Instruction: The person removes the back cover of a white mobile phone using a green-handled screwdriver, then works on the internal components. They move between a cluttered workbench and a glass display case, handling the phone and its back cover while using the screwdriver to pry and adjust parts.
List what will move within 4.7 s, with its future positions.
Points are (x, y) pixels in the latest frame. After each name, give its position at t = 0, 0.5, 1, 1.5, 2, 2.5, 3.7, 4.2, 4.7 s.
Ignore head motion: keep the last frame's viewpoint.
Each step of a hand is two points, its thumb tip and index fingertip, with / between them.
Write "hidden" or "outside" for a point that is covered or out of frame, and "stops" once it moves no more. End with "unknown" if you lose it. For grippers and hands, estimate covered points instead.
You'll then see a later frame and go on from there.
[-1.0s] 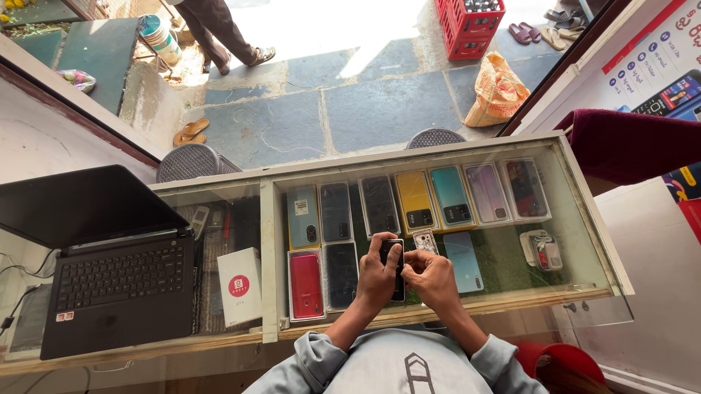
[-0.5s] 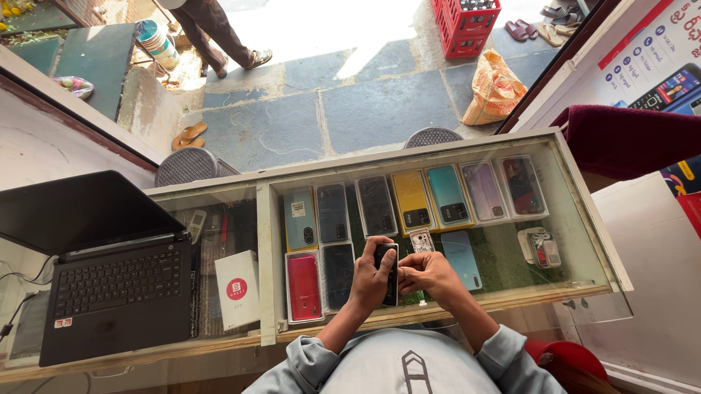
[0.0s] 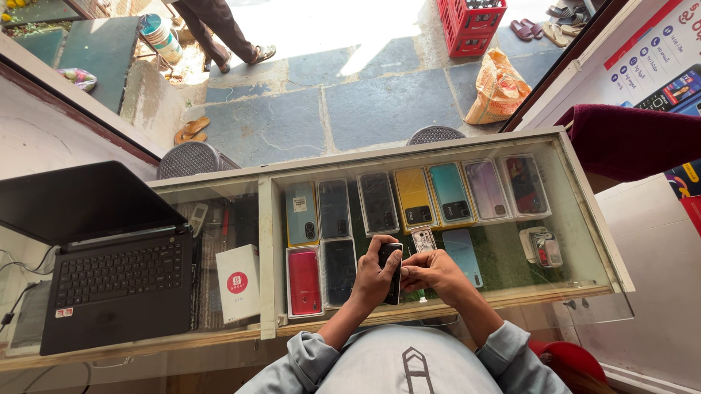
black mobile phone: (391, 273) (391, 269) (396, 270) (395, 272) (396, 272) (397, 272) (399, 275) (401, 275) (406, 283)
left hand: (401, 251)/(395, 244) (396, 246)/(391, 236) (401, 248)/(398, 238) (407, 265)/(399, 244) (409, 268)/(399, 244) (410, 268)/(402, 245) (412, 273)/(404, 246) (412, 277)/(399, 227) (416, 289)/(402, 229)
right hand: (403, 268)/(398, 270) (403, 266)/(398, 263) (411, 255)/(403, 247) (411, 258)/(407, 256) (411, 259)/(407, 258) (412, 261)/(408, 257) (414, 264)/(412, 263) (421, 257)/(414, 251) (421, 260)/(416, 258)

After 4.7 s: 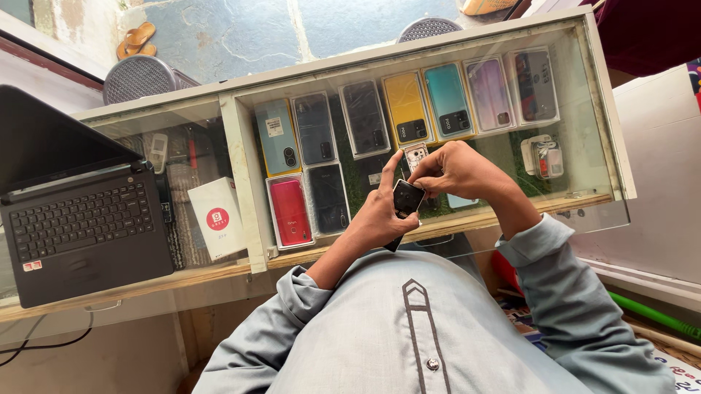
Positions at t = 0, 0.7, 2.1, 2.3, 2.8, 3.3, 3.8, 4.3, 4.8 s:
black mobile phone: (402, 210) (403, 215) (405, 222) (402, 219) (401, 221) (401, 225) (398, 226) (398, 225) (392, 214)
left hand: (413, 216)/(395, 149) (412, 223)/(398, 150) (412, 235)/(413, 161) (407, 230)/(406, 157) (406, 231)/(408, 160) (403, 237)/(407, 167) (400, 238)/(403, 167) (403, 237)/(404, 165) (402, 222)/(394, 149)
right hand: (418, 184)/(412, 181) (419, 194)/(412, 188) (419, 203)/(420, 202) (419, 199)/(417, 198) (415, 199)/(416, 198) (415, 207)/(417, 207) (412, 206)/(414, 205) (412, 205)/(413, 204) (408, 190)/(402, 190)

